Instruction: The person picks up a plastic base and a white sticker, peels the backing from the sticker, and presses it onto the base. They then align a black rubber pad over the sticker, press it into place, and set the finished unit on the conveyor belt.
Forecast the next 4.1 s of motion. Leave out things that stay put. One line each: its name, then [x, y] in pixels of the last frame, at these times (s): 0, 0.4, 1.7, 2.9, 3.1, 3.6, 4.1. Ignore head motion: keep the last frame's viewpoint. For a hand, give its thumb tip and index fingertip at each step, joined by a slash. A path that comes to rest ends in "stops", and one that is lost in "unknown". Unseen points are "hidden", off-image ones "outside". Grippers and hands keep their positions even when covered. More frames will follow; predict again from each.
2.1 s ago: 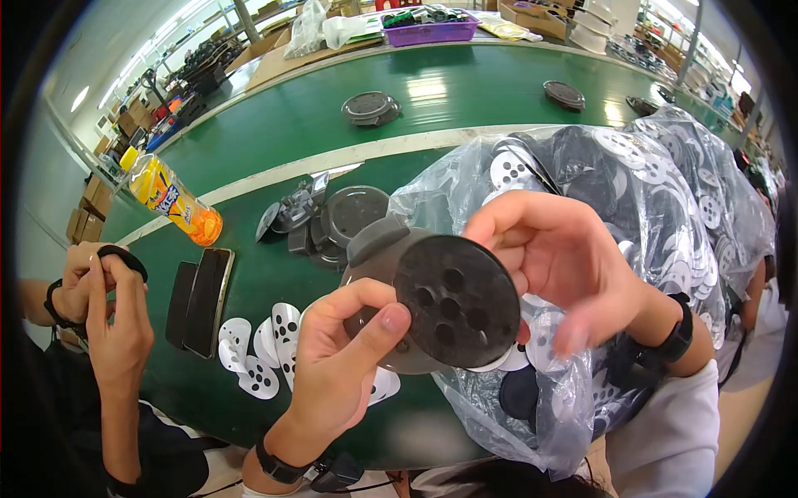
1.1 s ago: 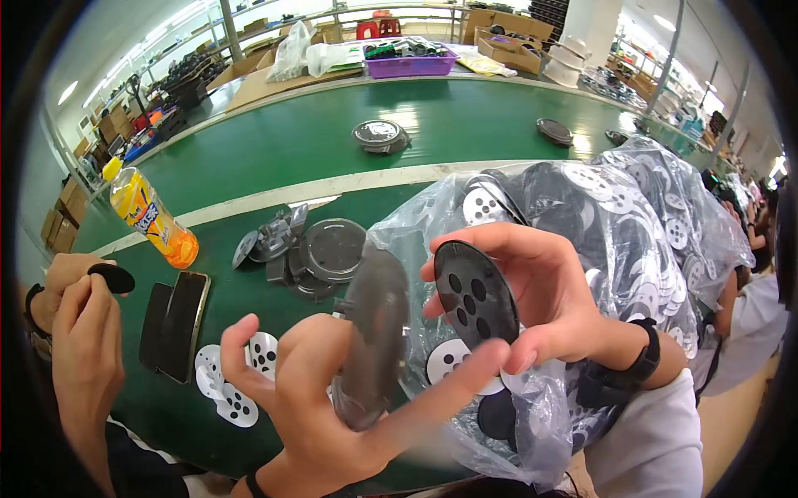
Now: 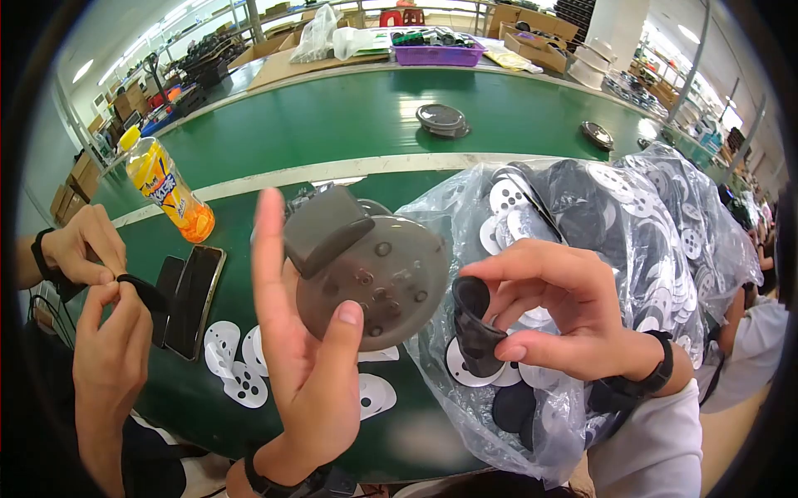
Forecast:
smoky translucent plastic base: [372, 279] [403, 291] [442, 340] [435, 327] [442, 330] [444, 330] [442, 342]
round black rubber pad: [475, 326] [491, 324] [477, 355] [472, 347] [471, 353] [478, 354] [484, 350]
left hand: [361, 309]/[277, 201] [381, 305]/[315, 222] [431, 381]/[388, 341] [439, 403]/[406, 329] [430, 390]/[410, 327] [445, 370]/[433, 315] [453, 360]/[445, 318]
right hand: [494, 356]/[473, 271] [519, 332]/[477, 276] [493, 362]/[500, 333] [482, 379]/[506, 335] [486, 365]/[509, 322] [484, 337]/[510, 314] [476, 319]/[506, 306]

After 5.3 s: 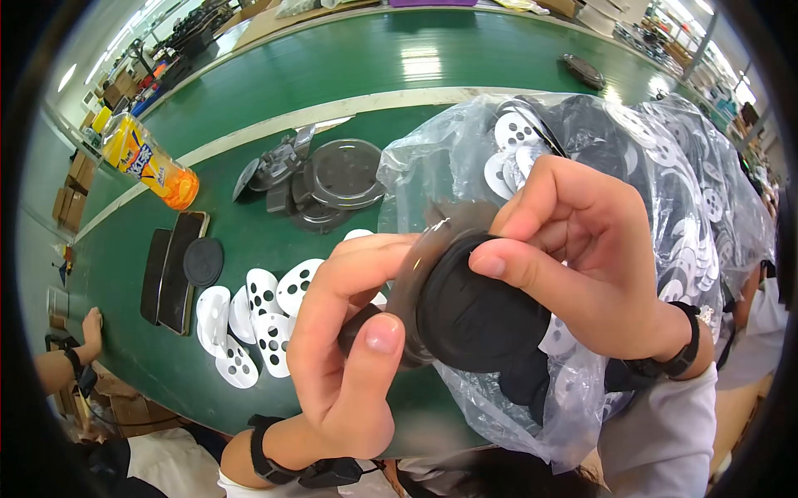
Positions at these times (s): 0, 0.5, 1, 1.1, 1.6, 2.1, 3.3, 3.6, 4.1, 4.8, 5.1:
smoky translucent plastic base: [436, 280] [448, 246] [434, 243] [425, 239] [433, 255] [447, 264] [434, 259] [435, 261] [434, 271] [480, 46] [461, 7]
round black rubber pad: [481, 305] [554, 291] [468, 312] [459, 305] [496, 270] [497, 271] [467, 277] [465, 274] [440, 281] [487, 41] [461, 5]
left hand: [388, 342]/[421, 253] [379, 279]/[363, 215] [387, 289]/[364, 239] [372, 286]/[345, 230] [365, 329]/[314, 252] [399, 332]/[345, 261] [368, 362]/[375, 232] [399, 338]/[382, 217] [409, 303]/[364, 209] [319, 221]/[260, 178] [417, 356]/[379, 359]
right hand: [493, 259]/[523, 240] [525, 251]/[507, 216] [435, 374]/[436, 300] [467, 362]/[448, 284] [482, 302]/[493, 267] [477, 302]/[496, 270] [484, 285]/[479, 237] [487, 280]/[481, 238] [488, 276]/[461, 220] [491, 18]/[478, 38] [366, 86]/[372, 68]

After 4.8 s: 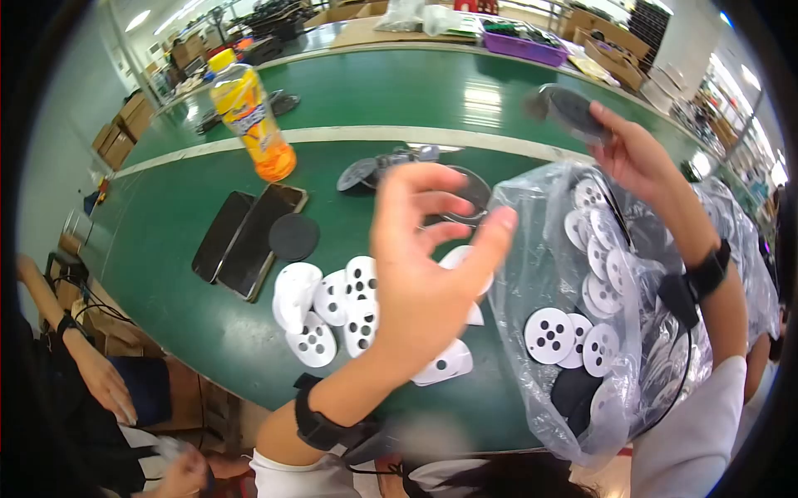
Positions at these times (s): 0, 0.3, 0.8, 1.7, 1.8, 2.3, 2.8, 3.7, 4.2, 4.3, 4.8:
smoky translucent plastic base: [569, 112] [618, 97] stops
round black rubber pad: [575, 110] [618, 95] stops
smoky translucent plastic base: [465, 193] [465, 193] [465, 193] [465, 193] [465, 193] [467, 197] [495, 189] [571, 276] [596, 262] [605, 265] [621, 271]
round black rubber pad: [293, 237] [293, 237] [287, 240] [604, 224] [613, 235] [616, 278] [638, 234] [683, 290] [645, 296] [640, 300] [635, 295]
left hand: [507, 226]/[460, 179] [572, 323]/[559, 319] [563, 363]/[552, 362] [344, 116]/[345, 118] [444, 181]/[419, 159] [476, 234]/[459, 201] [517, 234]/[509, 119] [587, 256]/[564, 210] [590, 253]/[574, 234] [600, 262]/[583, 238] [625, 292]/[591, 255]
right hand: [601, 104]/[587, 116] [497, 129]/[500, 114] [298, 229]/[300, 208] [631, 210]/[620, 193] [630, 218]/[617, 196] [627, 295]/[601, 238] [641, 289]/[615, 189] [696, 291]/[682, 263] [656, 302]/[661, 287] [649, 305]/[656, 292] [647, 305]/[658, 292]

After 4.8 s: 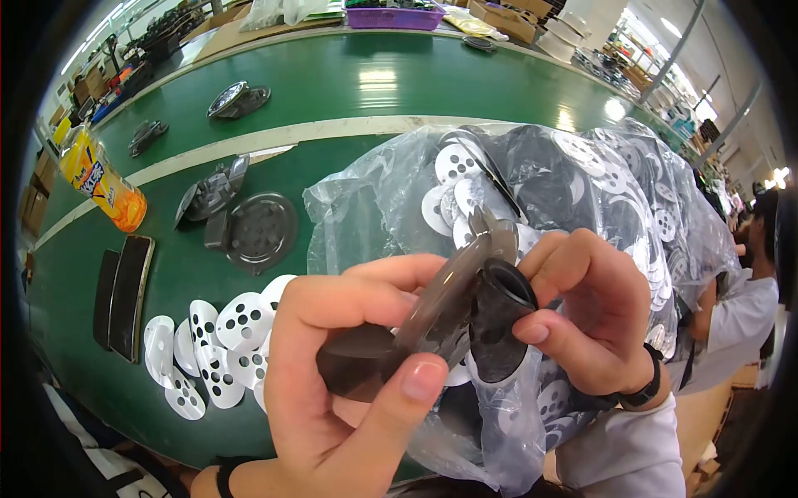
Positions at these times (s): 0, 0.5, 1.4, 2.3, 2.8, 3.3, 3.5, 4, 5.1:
smoky translucent plastic base: [446, 303] [442, 312] [442, 300] [444, 298] [436, 320] [472, 248] [487, 65] [587, 113] [587, 113]
round black rubber pad: [500, 319] [482, 330] [480, 307] [457, 309] [437, 329] [480, 247] [491, 63] [587, 111] [587, 111]
round black rubber pad: [186, 205] [186, 205] [186, 205] [186, 205] [186, 205] [186, 205] [186, 205] [186, 205] [353, 184]
left hand: [426, 364]/[370, 294] [454, 382]/[390, 313] [450, 385]/[387, 305] [473, 379]/[411, 303] [435, 364]/[398, 292] [408, 302]/[374, 242] [429, 344]/[434, 327] [498, 485]/[479, 485] [264, 279]/[224, 260]
right hand: [520, 337]/[543, 308] [504, 349]/[537, 331] [506, 363]/[546, 310] [517, 299]/[551, 293] [519, 340]/[528, 301] [533, 224]/[513, 222] [520, 33]/[509, 59] [237, 194]/[222, 174] [275, 125]/[264, 80]

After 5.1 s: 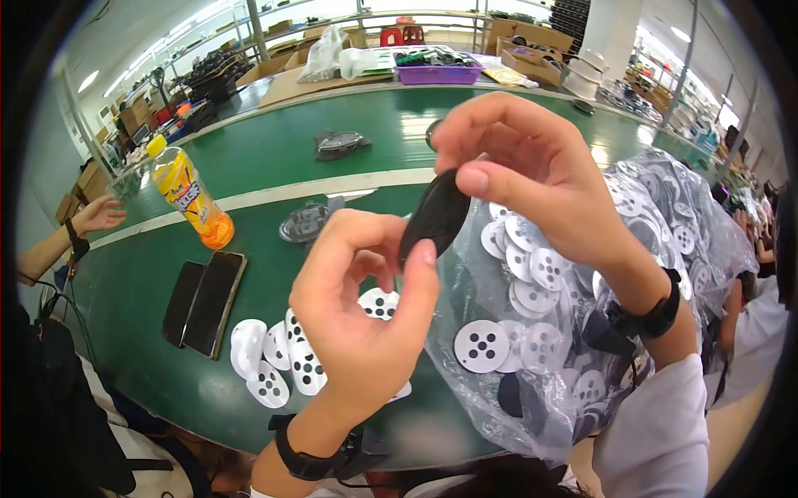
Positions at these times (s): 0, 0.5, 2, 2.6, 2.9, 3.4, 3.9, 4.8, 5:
smoky translucent plastic base: [307, 223] [309, 221] [459, 266] [448, 291] [431, 270] [430, 240] [487, 271] [501, 284] [503, 274]
round black rubber pad: [434, 218] [250, 198] [525, 261] [514, 280] [510, 303] [564, 267] [520, 303] [528, 297] [523, 294]
left hand: [425, 249]/[409, 237] [234, 214]/[239, 198] [454, 272]/[454, 222] [460, 295]/[449, 241] [433, 251]/[399, 230] [413, 226]/[384, 199] [494, 293]/[455, 257] [503, 324]/[454, 285] [524, 331]/[479, 276]
right hand: [463, 181]/[442, 160] [358, 216]/[331, 207] [546, 269]/[525, 201] [548, 273]/[523, 240] [546, 291]/[515, 255] [598, 256]/[577, 203] [546, 298]/[543, 268] [541, 331]/[550, 267] [537, 333]/[547, 259]

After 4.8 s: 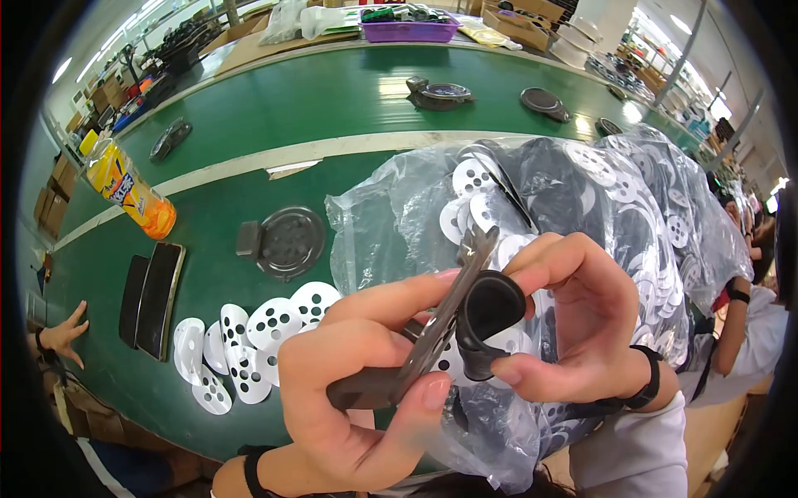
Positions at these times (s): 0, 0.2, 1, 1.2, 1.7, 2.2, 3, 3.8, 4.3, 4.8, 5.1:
smoky translucent plastic base: [440, 321] [428, 318] [414, 303] [413, 300] [402, 281] [405, 276] [490, 257] [410, 57] stops
round black rubber pad: [487, 321] [474, 318] [450, 309] [444, 309] [422, 291] [410, 282] [497, 256] [411, 55] stops
smoky translucent plastic base: [288, 242] [288, 242] [288, 242] [288, 242] [288, 242] [288, 242] [288, 242] [288, 242] [270, 275] [303, 258] [303, 258]
clear plastic bag of pads: [524, 274] [524, 274] [524, 274] [524, 274] [524, 274] [524, 274] [524, 274] [524, 274] [524, 274] [520, 295] [532, 303]
left hand: [436, 386]/[359, 334] [463, 404]/[393, 327] [455, 381]/[400, 325] [450, 362]/[397, 327] [421, 322]/[391, 286] [459, 329]/[422, 279] [460, 342]/[414, 288] [434, 365]/[430, 351] [490, 423]/[489, 409] [465, 419]/[477, 387] [498, 331]/[507, 270]
right hand: [496, 386]/[519, 295] [491, 385]/[515, 283] [466, 375]/[512, 262] [471, 353]/[513, 268] [494, 281]/[505, 254] [505, 290]/[489, 248] [484, 326]/[463, 223] [316, 186]/[318, 157] [306, 237]/[296, 197] [536, 321]/[550, 298] [607, 305]/[604, 279]

